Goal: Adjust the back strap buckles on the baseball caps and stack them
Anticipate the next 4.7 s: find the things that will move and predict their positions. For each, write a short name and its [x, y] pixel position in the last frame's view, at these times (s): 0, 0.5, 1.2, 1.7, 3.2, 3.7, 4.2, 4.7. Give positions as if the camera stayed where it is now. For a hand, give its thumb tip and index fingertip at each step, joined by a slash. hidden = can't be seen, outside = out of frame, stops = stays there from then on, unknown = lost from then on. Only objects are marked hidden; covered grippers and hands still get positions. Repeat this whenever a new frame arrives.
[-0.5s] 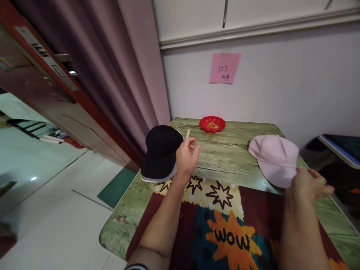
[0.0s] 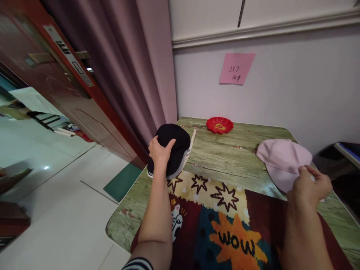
black baseball cap: [171, 148] [170, 146] [251, 147] [235, 148] [230, 159] [233, 158] [234, 158] [236, 158]
left hand: [172, 140]/[158, 136] [162, 138]/[159, 139] [224, 153]/[224, 148] unknown

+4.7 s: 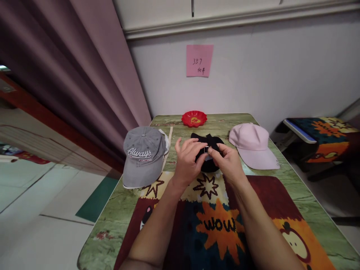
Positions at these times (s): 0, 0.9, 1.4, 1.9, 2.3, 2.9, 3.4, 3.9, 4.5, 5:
left hand: [206, 153]/[208, 147] [203, 151]/[202, 143] [205, 152]/[204, 144] [205, 156]/[205, 148] [206, 156]/[206, 149] [205, 157]/[206, 150] [206, 158]/[208, 152] [204, 156]/[199, 150] [204, 151]/[201, 148] [199, 150]/[198, 154]
right hand: [208, 148]/[212, 155] [212, 146]/[210, 155] [209, 148]/[209, 159] [209, 152]/[209, 162] [208, 152]/[209, 157] [210, 153]/[208, 155] [208, 150]/[209, 155] [204, 156]/[203, 148] stops

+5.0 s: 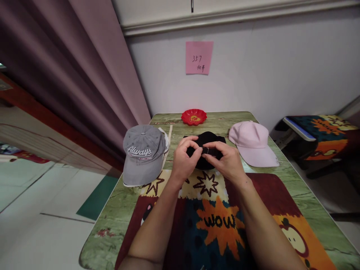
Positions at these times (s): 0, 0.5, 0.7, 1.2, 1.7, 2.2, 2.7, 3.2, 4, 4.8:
left hand: [199, 148]/[198, 152] [197, 146]/[192, 148] [203, 149]/[200, 150] [203, 149]/[201, 147] [210, 154]/[206, 150] [210, 154]/[207, 148] [210, 153]/[207, 146] [211, 153]/[209, 147] [213, 159]/[214, 153] [211, 161]/[213, 154]
right hand: [205, 153]/[203, 148] [207, 150]/[205, 142] [206, 151]/[204, 140] [209, 149]/[206, 146] [208, 149]/[210, 152] [220, 143]/[222, 142] [217, 143]/[217, 150] [212, 144]/[215, 150] [213, 154]/[216, 157] [215, 156]/[217, 159]

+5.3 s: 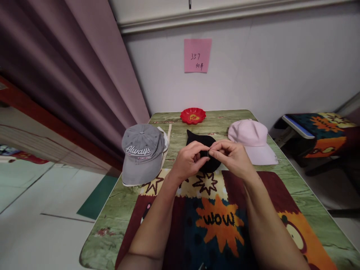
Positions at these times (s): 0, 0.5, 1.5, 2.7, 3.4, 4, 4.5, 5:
black baseball cap: [205, 151] [203, 151] [204, 151] [203, 151] [199, 151] [214, 157] [209, 152] [194, 134]
left hand: [209, 158]/[211, 152] [206, 152]/[204, 147] [203, 149]/[199, 152] [198, 149]/[198, 150] [175, 152]/[187, 143] [181, 138]/[187, 136] [188, 142]/[190, 132] [176, 139]/[177, 132]
right hand: [210, 152]/[212, 155] [206, 154]/[203, 143] [205, 153]/[204, 146] [209, 151]/[208, 149] [224, 152]/[213, 141] [237, 133]/[235, 132] [237, 131]/[234, 133] [225, 139]/[223, 133]

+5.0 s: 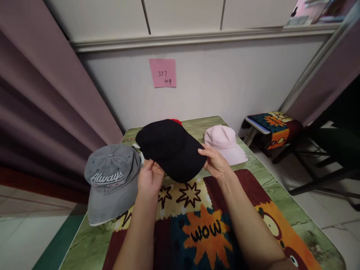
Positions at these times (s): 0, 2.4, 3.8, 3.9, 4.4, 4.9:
black baseball cap: [170, 149] [224, 143] stops
gray 'Always' baseball cap: [112, 180] [109, 180] [184, 166] [184, 167] [185, 168] [183, 170]
left hand: [153, 157]/[153, 151] [96, 171]/[97, 172] [174, 179]/[172, 183] [175, 170]/[174, 170] [178, 169]/[175, 169] [180, 170]/[175, 158]
right hand: [198, 150]/[197, 144] [226, 144]/[225, 142] unknown

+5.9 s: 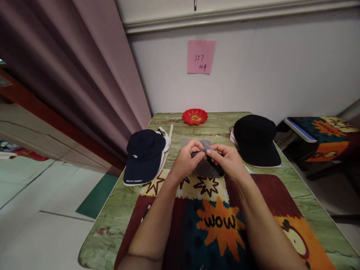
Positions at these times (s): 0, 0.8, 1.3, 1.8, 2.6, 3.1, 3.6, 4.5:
left hand: [206, 153]/[204, 151] [202, 147]/[200, 143] [206, 149]/[202, 143] [207, 155]/[204, 148] [206, 157]/[205, 153] [207, 155]/[205, 151] [209, 159]/[207, 151] [210, 156]/[209, 149]
right hand: [206, 151]/[207, 155] [214, 142]/[210, 148] [210, 145]/[207, 153] [209, 150]/[210, 159] [206, 151]/[199, 145] [211, 147]/[211, 148] [217, 141]/[216, 143] [211, 148]/[215, 147]

